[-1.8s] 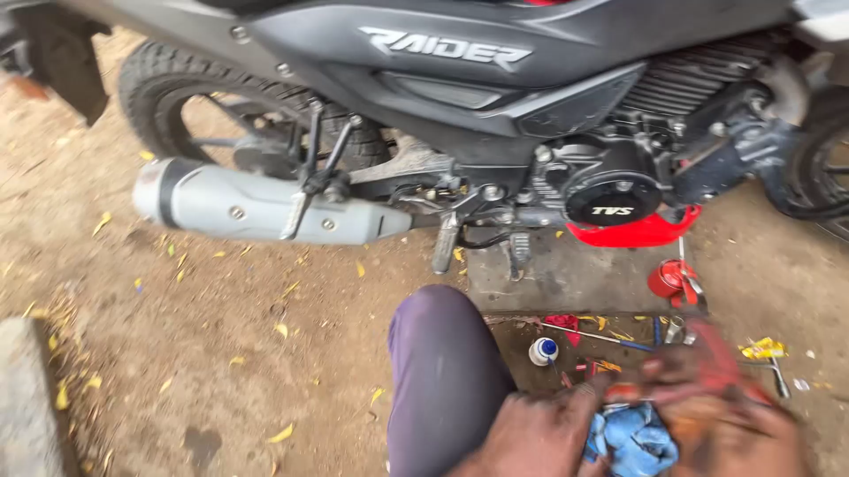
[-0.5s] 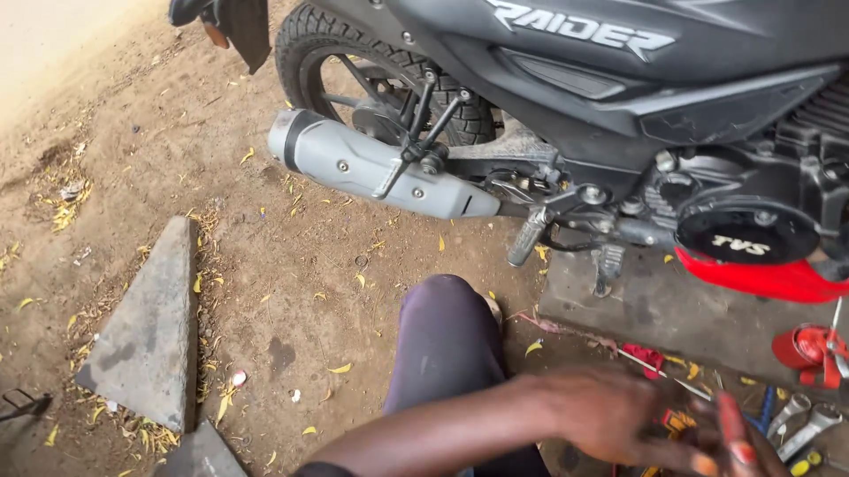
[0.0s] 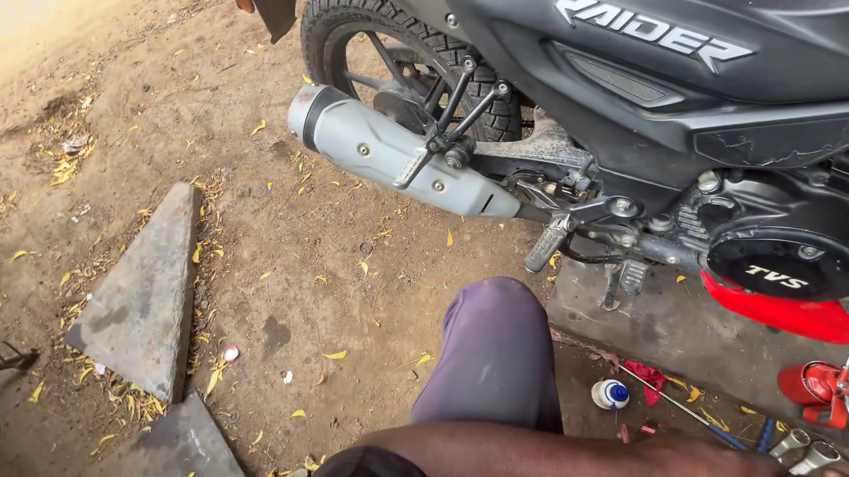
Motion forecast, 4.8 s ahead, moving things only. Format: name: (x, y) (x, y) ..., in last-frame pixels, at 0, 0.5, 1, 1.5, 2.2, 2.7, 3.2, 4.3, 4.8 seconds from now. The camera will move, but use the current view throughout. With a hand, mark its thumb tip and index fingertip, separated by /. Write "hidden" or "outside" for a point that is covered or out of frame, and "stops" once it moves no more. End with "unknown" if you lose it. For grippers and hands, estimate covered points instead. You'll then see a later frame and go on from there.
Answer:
red T-handle hex key: (713, 409) (684, 357) (659, 313) (656, 302) (653, 301) (651, 300) (659, 304) (652, 288) (651, 285)

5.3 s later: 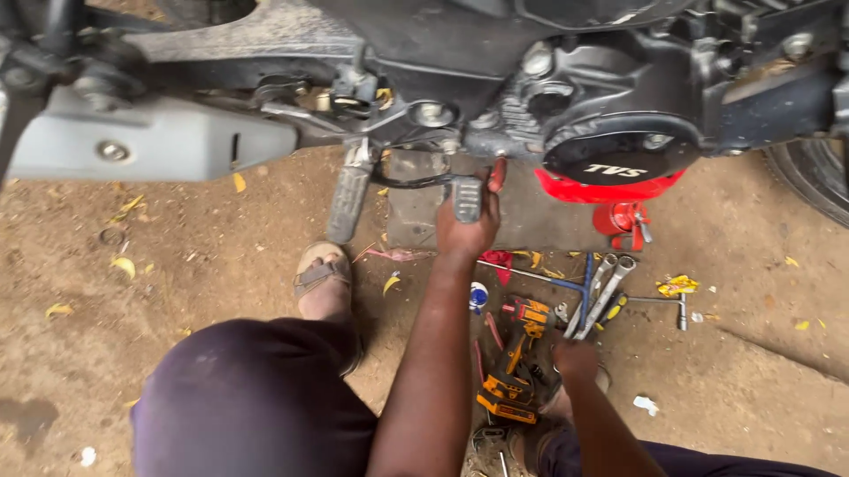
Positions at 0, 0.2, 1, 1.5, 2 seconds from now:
red T-handle hex key: (496, 176) (490, 180) (481, 189) (490, 184) (482, 182)
orange and black cordless impact driver: (513, 360) (513, 360) (513, 360) (508, 362) (470, 467)
left hand: (492, 189)/(490, 176) (487, 196)/(483, 183) (476, 204)/(472, 187) (485, 199)/(482, 182) (478, 200)/(474, 182)
right hand: (557, 327)/(558, 346) (544, 344)/(552, 357) (524, 329)/(531, 340) (496, 345)/(517, 359) (442, 412)/(450, 399)

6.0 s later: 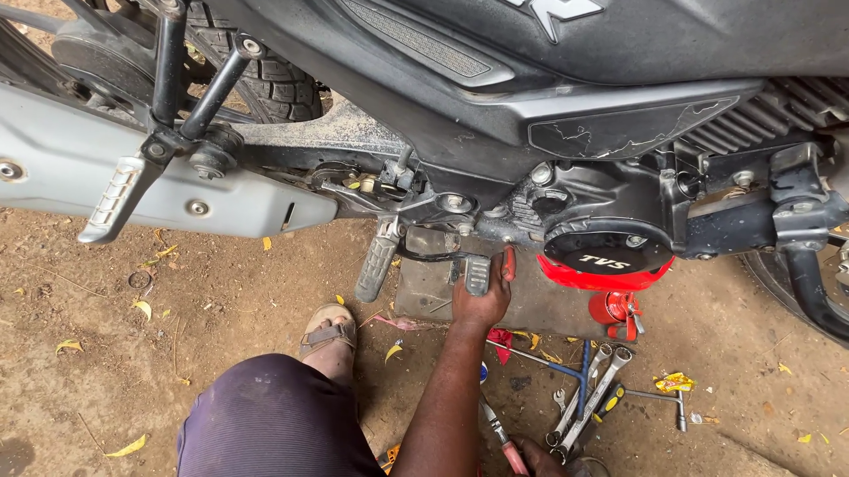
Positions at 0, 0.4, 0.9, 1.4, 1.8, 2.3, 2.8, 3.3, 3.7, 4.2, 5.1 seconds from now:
red T-handle hex key: (508, 264) (505, 260) (508, 264) (509, 266) (509, 269) (513, 278) (513, 259) (502, 265) (500, 269) (506, 264) (529, 261)
red-handled pliers: (505, 444) (556, 396) (522, 310) (528, 304) (533, 336) (535, 325) (534, 366) stops
left hand: (505, 277)/(501, 253) (502, 279)/(502, 260) (504, 283)/(503, 265) (501, 280)/(501, 266) (500, 281)/(503, 262) (502, 272)/(505, 266) (501, 284)/(501, 269) (462, 267)/(463, 272) (468, 275)/(468, 280) (512, 286)/(510, 276) (521, 277)/(520, 271)
right hand: (511, 467)/(507, 439) (540, 401)/(550, 358) (506, 312)/(509, 310) (504, 326)/(519, 322) (518, 316)/(525, 333) (519, 333)/(535, 334) (519, 266)/(509, 264) (504, 252)/(504, 248) (502, 258)/(499, 255) (495, 258)/(501, 263) (520, 258)/(511, 258)

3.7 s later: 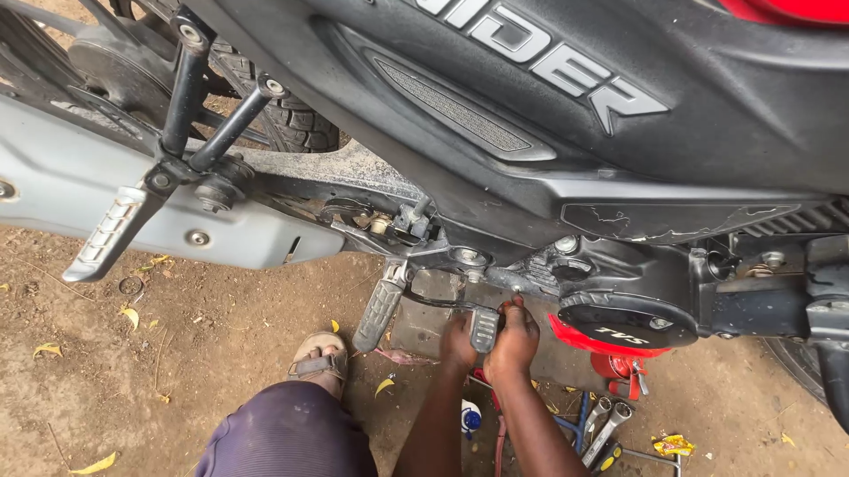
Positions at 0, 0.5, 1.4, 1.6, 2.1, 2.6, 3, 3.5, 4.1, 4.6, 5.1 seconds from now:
red T-handle hex key: (507, 314) (514, 310) (539, 309) (545, 307) (543, 308) (480, 319) (476, 334) (469, 359) (458, 399) (439, 350) (441, 353)
small white bottle with blue cap: (470, 417) (470, 417) (470, 417) (470, 417) (470, 417) (470, 417) (470, 417) (475, 412) outside stops
left hand: (473, 315)/(472, 319) (517, 330)/(517, 318) (528, 324)/(527, 316) (514, 310)/(522, 308) (491, 295)/(504, 302) (486, 320)/(463, 329) (479, 411)/(483, 360) (485, 362)/(474, 337) (489, 360)/(454, 349) (471, 334)/(452, 338) (477, 333)/(456, 335)
right hand: (511, 306)/(508, 302) (505, 307)/(509, 312) (530, 309)/(521, 307) (536, 306)/(525, 306) (533, 309)/(531, 315) (472, 324)/(467, 319) (429, 370)/(424, 351) (458, 418)/(462, 408) (463, 363)/(444, 375) (438, 326)/(436, 321) (449, 321)/(441, 320)

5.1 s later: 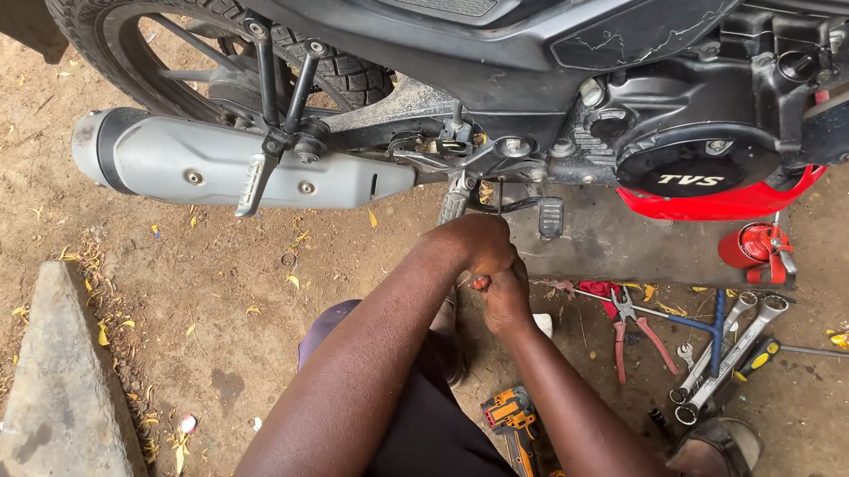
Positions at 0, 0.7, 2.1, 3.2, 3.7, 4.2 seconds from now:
red T-handle hex key: (483, 280) (483, 283) (481, 280) (493, 231) (501, 230) (520, 253)
left hand: (508, 253)/(494, 261) (517, 253)/(492, 252) (520, 249)/(496, 244) (493, 236)/(495, 234) (490, 227)/(511, 238) (506, 237)/(496, 232)
right hand: (488, 250)/(484, 253) (479, 254)/(479, 245) (491, 248)/(487, 247) (478, 240)/(479, 230) (499, 261)/(522, 227) (519, 249)/(513, 241)

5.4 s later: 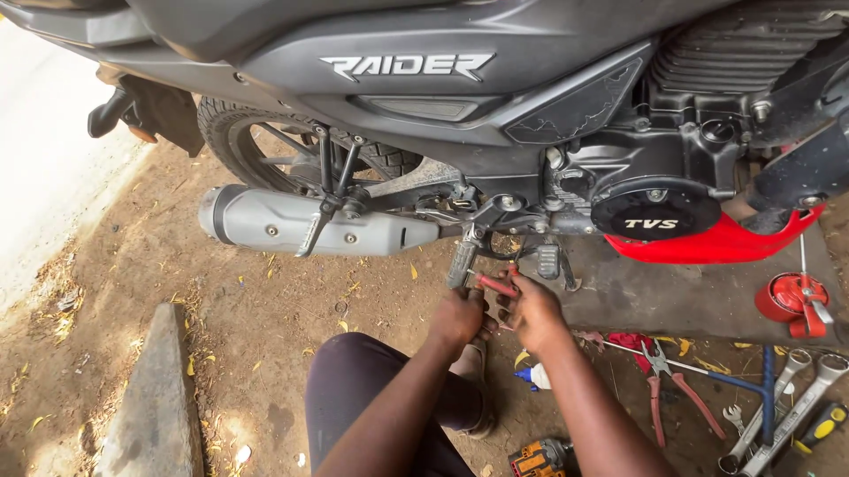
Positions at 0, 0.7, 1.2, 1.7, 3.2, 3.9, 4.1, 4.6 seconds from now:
left hand: (479, 285)/(483, 304) (492, 303)/(486, 286) (496, 305)/(487, 292) (491, 303)/(486, 291) (495, 289)/(478, 284) (474, 270)/(476, 274) (480, 270)/(491, 287) (473, 299)/(462, 275)
right hand: (514, 272)/(502, 276) (500, 278)/(494, 275) (500, 277)/(495, 277) (499, 278)/(495, 277) (502, 292)/(497, 287) (516, 279)/(511, 289) (511, 275)/(494, 290) (492, 279)/(483, 291)

